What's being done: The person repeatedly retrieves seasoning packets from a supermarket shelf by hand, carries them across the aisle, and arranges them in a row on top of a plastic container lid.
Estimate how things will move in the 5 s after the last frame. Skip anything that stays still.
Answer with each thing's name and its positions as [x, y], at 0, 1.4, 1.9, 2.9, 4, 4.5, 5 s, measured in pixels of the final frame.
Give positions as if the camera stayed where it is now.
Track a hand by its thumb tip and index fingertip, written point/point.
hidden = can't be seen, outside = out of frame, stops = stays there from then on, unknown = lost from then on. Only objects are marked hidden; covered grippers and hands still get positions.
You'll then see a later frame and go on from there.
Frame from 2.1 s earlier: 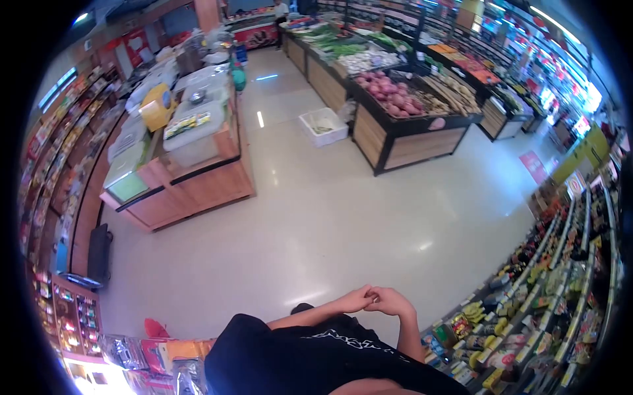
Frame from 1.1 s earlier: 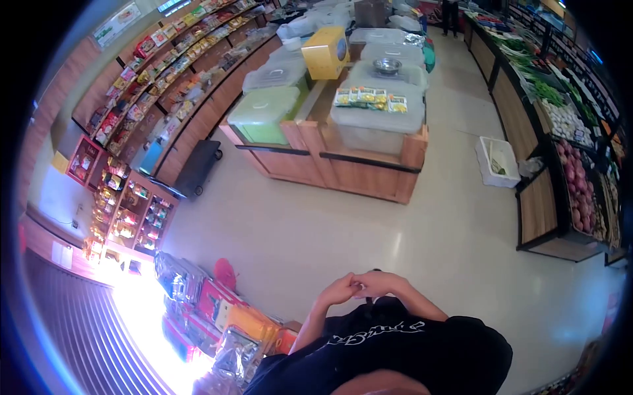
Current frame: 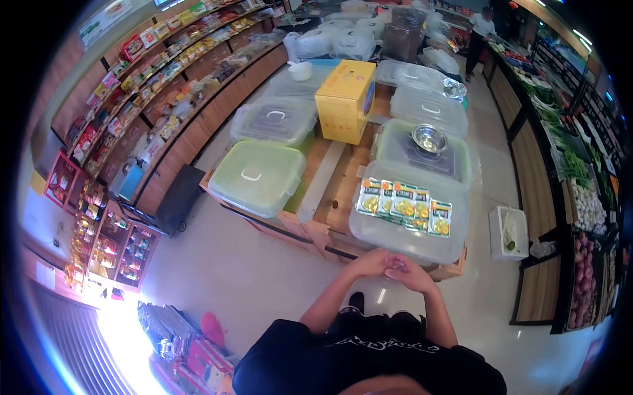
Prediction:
green and yellow seasoning packet: [404, 201] [341, 313] outside hidden hidden hidden hidden
left hand: [391, 266]/[387, 261] [352, 336]/[337, 331] outside unknown
right hand: [388, 274]/[387, 260] [360, 311]/[346, 298] outside unknown

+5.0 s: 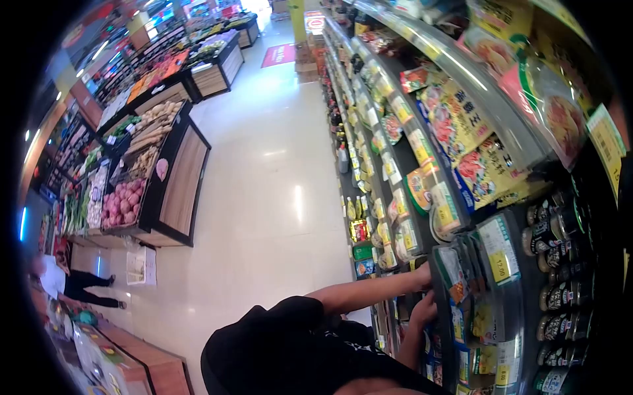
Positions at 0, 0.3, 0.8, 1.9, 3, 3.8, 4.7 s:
left hand: [449, 266]/[452, 269] [381, 276]/[383, 278] [200, 337]/[212, 340] [214, 276]/[226, 285] [181, 198]/[182, 197] [159, 195]/[160, 201] [153, 167]/[152, 173]
right hand: [431, 290]/[437, 287] [365, 282]/[371, 279] [209, 349]/[208, 343] [215, 292]/[213, 284] [196, 180]/[204, 172] [159, 173]/[163, 171] [156, 155]/[158, 154]

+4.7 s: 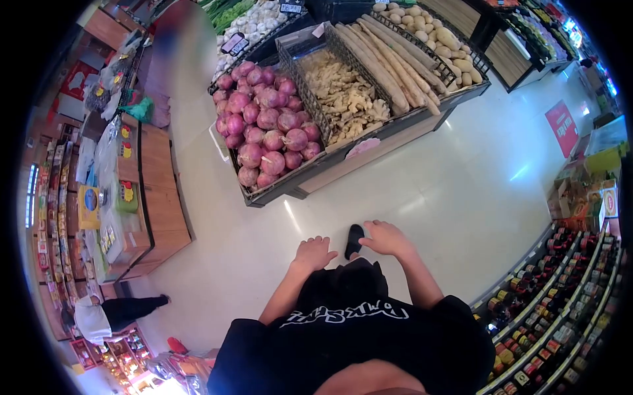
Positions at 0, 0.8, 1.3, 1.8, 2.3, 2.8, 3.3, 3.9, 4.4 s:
left hand: [336, 254]/[326, 242] [306, 257]/[299, 243] [223, 301]/[218, 296] [194, 305]/[194, 301] [147, 301]/[147, 304] [149, 298]/[153, 302] [119, 274]/[119, 275] [107, 240]/[103, 237] [104, 241]/[101, 238]
right hand: [364, 241]/[371, 229] [308, 247]/[315, 233] [207, 286]/[214, 271] [177, 300]/[180, 288] [141, 280]/[143, 272] [131, 275]/[133, 268] [112, 263]/[112, 255] [111, 243]/[113, 237] [111, 239]/[113, 234]

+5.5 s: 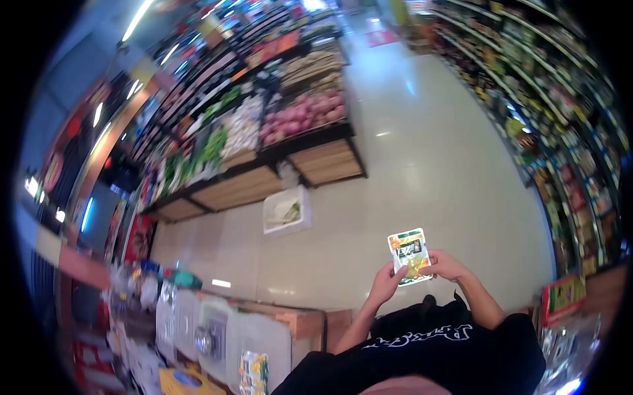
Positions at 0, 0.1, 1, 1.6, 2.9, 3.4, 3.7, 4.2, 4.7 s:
green and yellow seasoning packet: [409, 256] [446, 248] [552, 154] [559, 128] hidden [582, 106] [582, 106] [582, 106] hidden
left hand: [405, 268]/[406, 266] [442, 261]/[441, 261] [547, 149]/[540, 155] [558, 122]/[554, 121] [587, 105]/[587, 106] [583, 102]/[583, 106] [564, 125]/[563, 130] [553, 138]/[550, 143] [511, 212]/[503, 214]
right hand: [420, 272]/[416, 264] [454, 266]/[451, 258] [556, 159]/[557, 161] [564, 130]/[565, 133] [588, 114]/[590, 114] [584, 104]/[586, 105] [565, 118]/[566, 115] [543, 126]/[541, 122] [512, 211]/[506, 216]

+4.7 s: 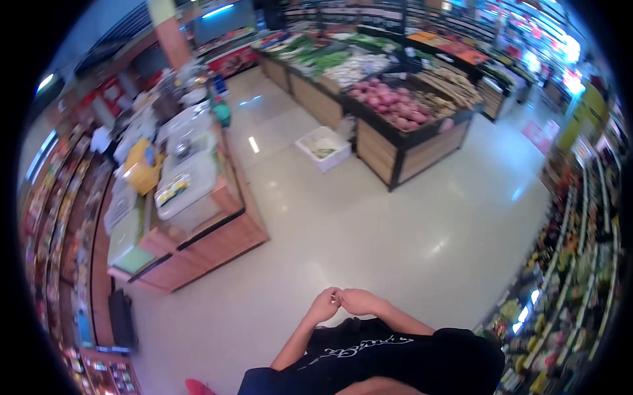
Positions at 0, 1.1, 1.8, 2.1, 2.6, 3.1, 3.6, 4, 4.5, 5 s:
green and yellow seasoning packet: hidden [161, 196] [161, 196] [161, 196] [158, 189] [203, 183] [268, 227] [302, 275] [394, 318] [439, 354]
left hand: [342, 301]/[340, 294] [225, 212]/[223, 208] [164, 193]/[155, 195] [161, 198]/[153, 202] [158, 191]/[155, 193] [196, 182]/[201, 190] [259, 218]/[257, 219] [300, 268]/[298, 266] [413, 313]/[402, 319] [457, 355]/[452, 352]
right hand: [342, 301]/[338, 298] [229, 219]/[230, 217] [181, 193]/[186, 192] [160, 193]/[163, 190] [165, 191]/[168, 189] [198, 181]/[202, 183] [262, 227]/[266, 235] [294, 279]/[296, 281] [391, 323]/[385, 324] [442, 364]/[433, 366]

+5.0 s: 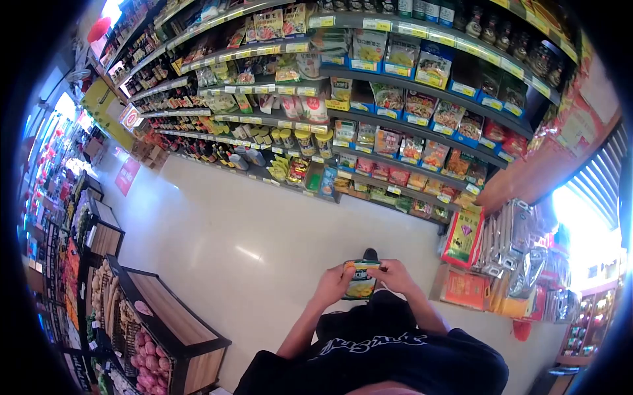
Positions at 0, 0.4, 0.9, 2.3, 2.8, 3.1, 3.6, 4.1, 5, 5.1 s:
green and yellow seasoning packet: [360, 279] [351, 184] [349, 110] [336, 96] [336, 96] [336, 96] hidden hidden hidden hidden
left hand: [353, 268]/[352, 270] [345, 185]/[339, 185] [345, 116]/[336, 106] [337, 88]/[340, 92] [343, 172]/[344, 177] [351, 217]/[347, 224] [400, 348]/[393, 353] outside outside outside
right hand: [369, 272]/[374, 276] [362, 178]/[366, 180] [361, 115]/[359, 106] [341, 90]/[342, 88] [357, 158]/[345, 155] [356, 206]/[341, 205] [406, 344]/[386, 349] [437, 392]/outside outside outside

